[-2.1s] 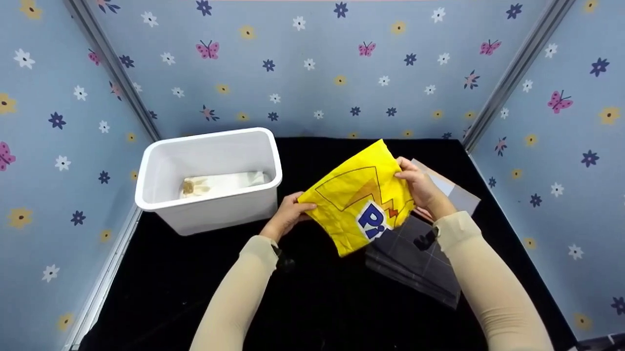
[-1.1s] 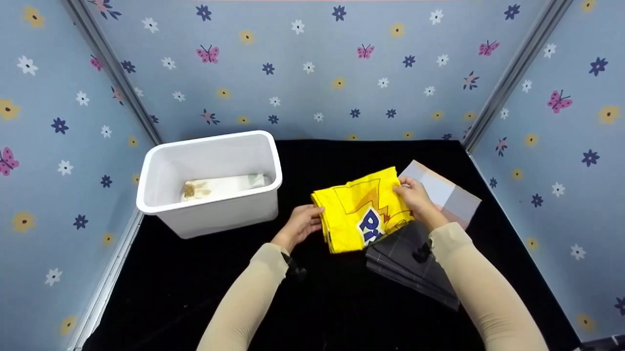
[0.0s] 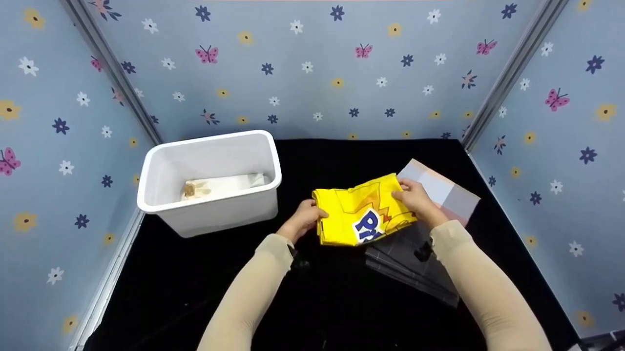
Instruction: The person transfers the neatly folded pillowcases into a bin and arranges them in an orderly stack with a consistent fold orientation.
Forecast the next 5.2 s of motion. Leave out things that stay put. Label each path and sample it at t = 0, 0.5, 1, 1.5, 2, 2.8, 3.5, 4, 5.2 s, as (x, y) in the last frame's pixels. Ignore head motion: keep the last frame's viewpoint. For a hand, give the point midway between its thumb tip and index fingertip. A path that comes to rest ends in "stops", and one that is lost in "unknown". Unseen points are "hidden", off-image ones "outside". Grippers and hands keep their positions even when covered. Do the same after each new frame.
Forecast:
yellow cartoon-print pillowcase: (363, 212) (361, 206) (358, 202) (353, 191) (343, 183) (326, 176) (310, 175) (294, 172) (261, 173)
left hand: (321, 205) (318, 196) (315, 187) (309, 175) (297, 164) (277, 158) (258, 157) (242, 156) (206, 159)
right hand: (383, 183) (385, 179) (382, 178) (380, 175) (373, 169) (362, 165) (348, 162) (334, 159) (301, 158)

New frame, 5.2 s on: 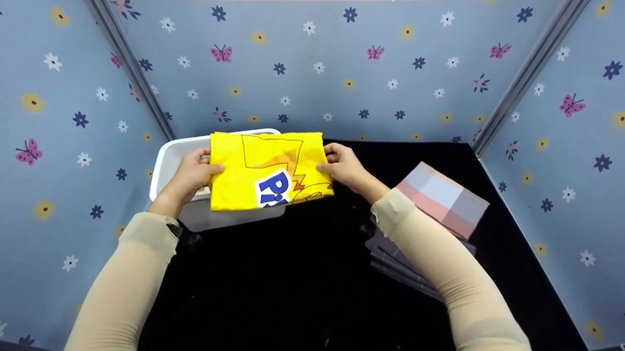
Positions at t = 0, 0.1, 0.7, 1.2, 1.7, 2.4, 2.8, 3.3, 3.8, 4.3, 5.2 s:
yellow cartoon-print pillowcase: (270, 171) (267, 171) (251, 166) (238, 159) (227, 150) (219, 156) (222, 162) (232, 182) stops
left hand: (217, 155) (213, 156) (195, 154) (183, 145) (172, 139) (166, 146) (168, 155) (169, 155) (190, 151) (217, 147) (257, 147)
right hand: (310, 157) (307, 157) (291, 153) (281, 145) (273, 141) (266, 149) (265, 153) (272, 150) (283, 151) (303, 152) (326, 155)

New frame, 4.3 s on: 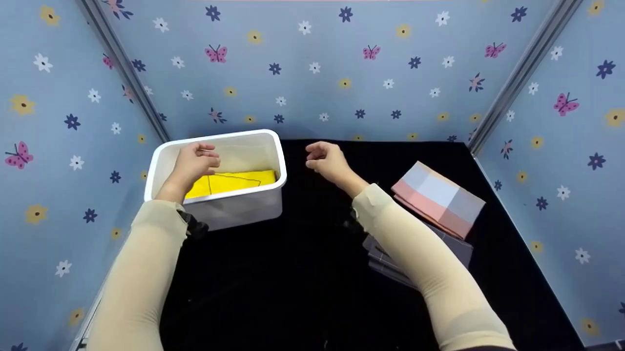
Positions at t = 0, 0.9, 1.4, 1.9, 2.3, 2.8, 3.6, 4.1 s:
left hand: (212, 149) (253, 149) (269, 150) (283, 156) (294, 163) (304, 174) (318, 192) (332, 202)
right hand: (299, 153) (323, 156) (333, 157) (341, 161) (349, 165) (358, 172) (373, 189) (384, 198)

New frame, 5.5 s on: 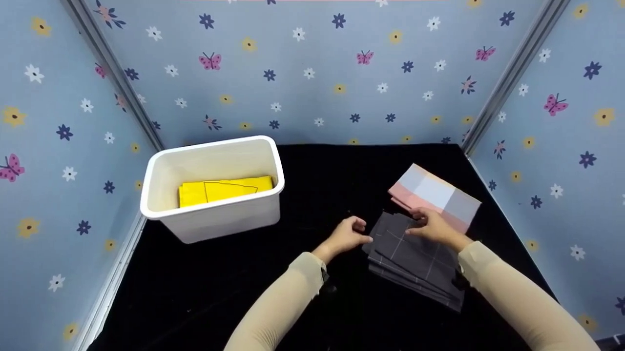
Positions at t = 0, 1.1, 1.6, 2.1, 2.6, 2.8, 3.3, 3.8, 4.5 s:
dark gray grid-pattern pillowcase: (415, 259) (417, 259) (417, 257) (418, 258) (418, 255) (417, 252) (411, 248) (409, 245) (395, 234)
left hand: (361, 228) (373, 232) (379, 238) (379, 238) (379, 234) (381, 235) (383, 232) (378, 228) (379, 212)

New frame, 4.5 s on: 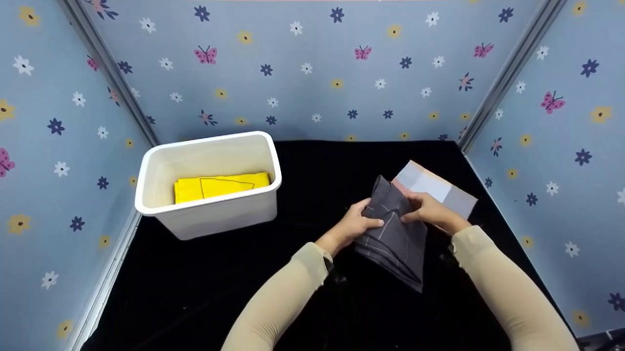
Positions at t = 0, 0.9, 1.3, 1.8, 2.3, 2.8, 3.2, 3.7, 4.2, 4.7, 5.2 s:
dark gray grid-pattern pillowcase: (393, 231) (364, 207) (361, 205) (357, 206) (350, 215) (343, 224) (342, 223) (341, 215) (340, 209) (335, 196) (325, 188)
left hand: (376, 208) (343, 186) (328, 190) (322, 192) (316, 196) (316, 203) (314, 202) (313, 195) (312, 188) (302, 175) (289, 168)
right hand: (389, 208) (388, 212) (391, 198) (388, 184) (379, 185) (365, 206) (360, 210) (364, 203) (360, 206) (360, 192) (354, 180)

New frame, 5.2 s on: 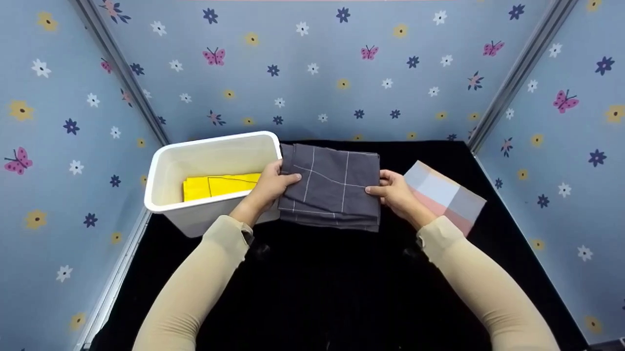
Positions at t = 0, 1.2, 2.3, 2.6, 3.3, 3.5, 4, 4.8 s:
dark gray grid-pattern pillowcase: (330, 187) (298, 179) (265, 171) (255, 164) (232, 151) (225, 149) (214, 148) (216, 166)
left hand: (294, 167) (255, 161) (221, 158) (210, 152) (186, 140) (180, 139) (168, 139) (170, 159)
right hand: (359, 180) (329, 166) (302, 157) (293, 149) (274, 140) (267, 139) (257, 145) (261, 157)

